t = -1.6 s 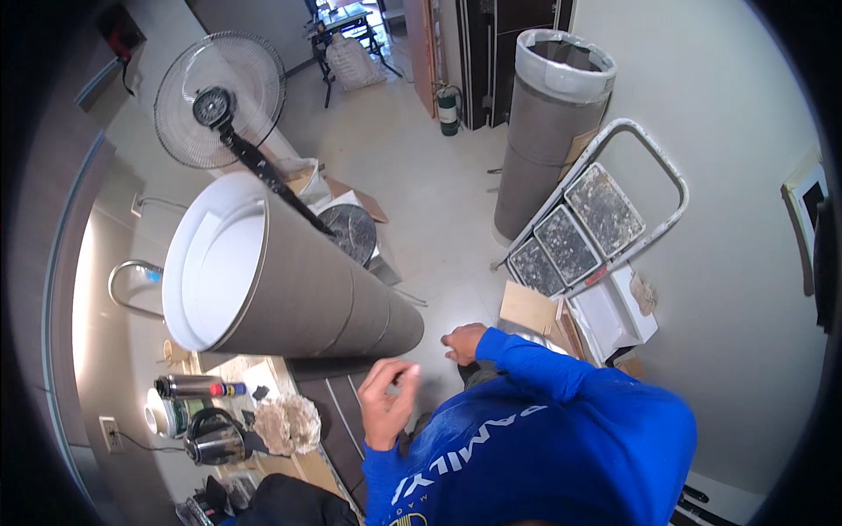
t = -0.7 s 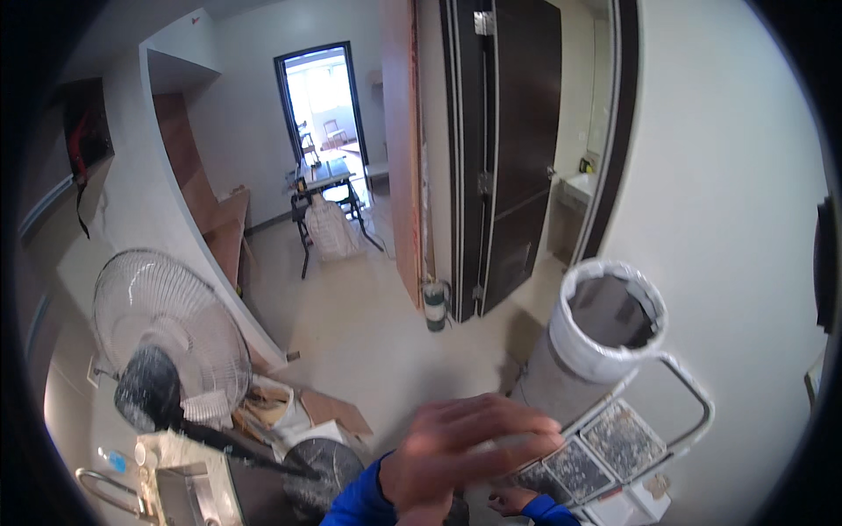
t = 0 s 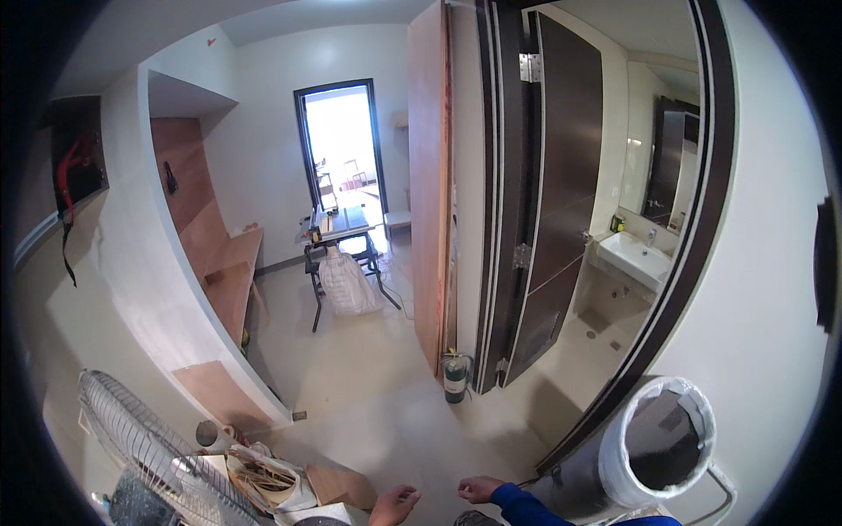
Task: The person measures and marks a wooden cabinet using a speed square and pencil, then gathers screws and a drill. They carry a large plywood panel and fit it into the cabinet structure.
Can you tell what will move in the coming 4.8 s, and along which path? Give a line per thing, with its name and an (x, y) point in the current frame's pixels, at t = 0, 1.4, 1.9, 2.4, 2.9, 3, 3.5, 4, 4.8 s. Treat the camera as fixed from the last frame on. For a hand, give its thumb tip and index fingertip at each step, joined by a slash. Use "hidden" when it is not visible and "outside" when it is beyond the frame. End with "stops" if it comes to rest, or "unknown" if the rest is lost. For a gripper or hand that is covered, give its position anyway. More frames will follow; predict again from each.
large plywood panel: (425, 184) (400, 151) (430, 161) (442, 171) (476, 190) (478, 197) (447, 188) (418, 167) (424, 204)
left hand: (421, 495)/(413, 493) (357, 316)/(358, 320) (397, 220)/(399, 221) (416, 192)/(421, 190) (413, 192)/(419, 191) (414, 192)/(420, 191) (412, 192)/(416, 195) (404, 189)/(408, 191) (392, 233)/(392, 227)
right hand: (456, 496)/(459, 493) (455, 195)/(463, 197) (467, 200)/(473, 206) (478, 213)/(503, 220) (482, 214)/(500, 223) (487, 221)/(501, 226) (461, 211)/(481, 213) (443, 211)/(461, 210) (451, 209)/(461, 208)

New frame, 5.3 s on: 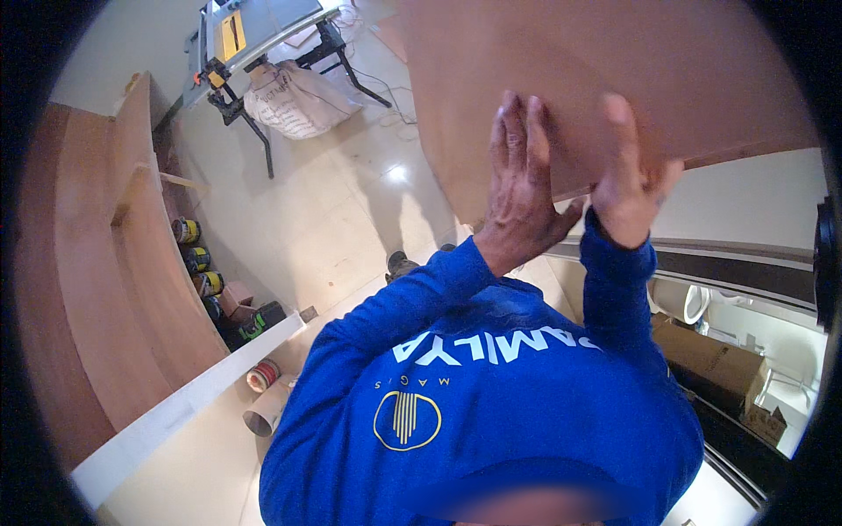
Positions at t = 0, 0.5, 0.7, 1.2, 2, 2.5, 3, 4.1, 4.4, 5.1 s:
large plywood panel: (579, 79) (293, 26) (205, 27) (142, 144) outside (150, 45) (127, 121) (97, 221) (103, 207) (105, 181)
left hand: (573, 193)/(533, 108) (395, 128)/(388, 123) (356, 152)/(336, 130) (365, 204)/(343, 181) (212, 220)/(141, 163) (172, 244)/(126, 203) (169, 248)/(163, 262) (147, 317)/(162, 318) (130, 290)/(140, 292) (98, 234)/(104, 245)
right hand: (589, 132)/(613, 100) outside outside outside/(263, 9) outside/(224, 14) (195, 62)/(185, 81) (171, 85)/(164, 104) (140, 150)/(146, 164) (147, 145)/(149, 159) (129, 132)/(132, 145)

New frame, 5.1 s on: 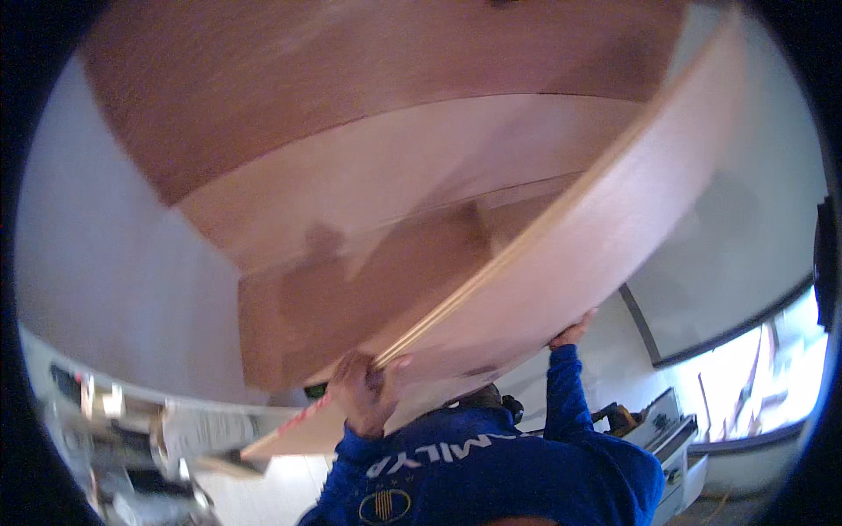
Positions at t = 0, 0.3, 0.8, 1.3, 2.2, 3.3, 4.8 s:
large plywood panel: (526, 296) (556, 248) (566, 239) (556, 237) (476, 306) (573, 287) (549, 306)
left hand: (400, 363)/(377, 373) (418, 323)/(391, 333) (488, 238)/(472, 257) (491, 210)/(467, 215) (560, 212)/(536, 226) (553, 234)/(517, 239) (493, 251)/(472, 258)
right hand: (594, 310)/(576, 294) (581, 302)/(556, 286) (586, 300)/(560, 288) (573, 308)/(551, 298) unknown

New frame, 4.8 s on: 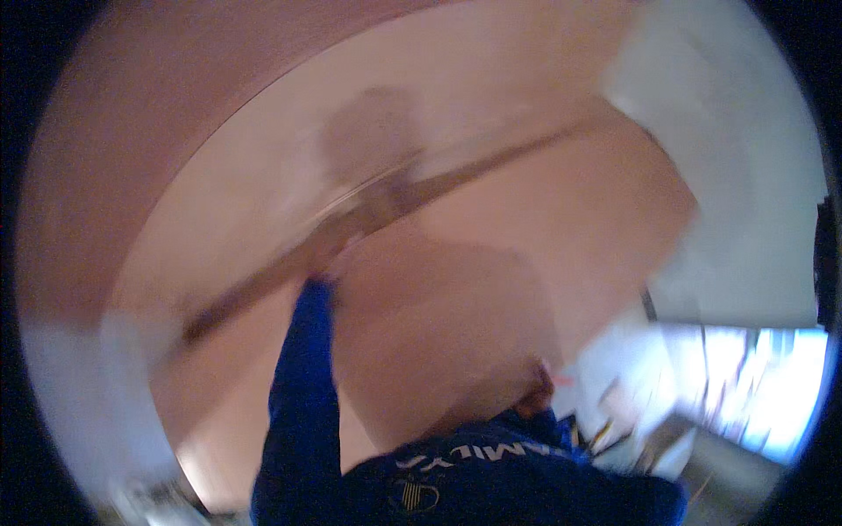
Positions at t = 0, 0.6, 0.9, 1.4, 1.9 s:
large plywood panel: (441, 309) (413, 354) (497, 309) (515, 300) (510, 295)
left hand: (364, 244)/(351, 248) (373, 248)/(358, 258) (364, 251)/(356, 261) (358, 250)/(342, 261) (358, 251)/(334, 265)
right hand: (533, 367)/(521, 360) (608, 335)/(590, 328) (592, 359)/(576, 352) (585, 346)/(574, 343) (584, 344)/(579, 340)

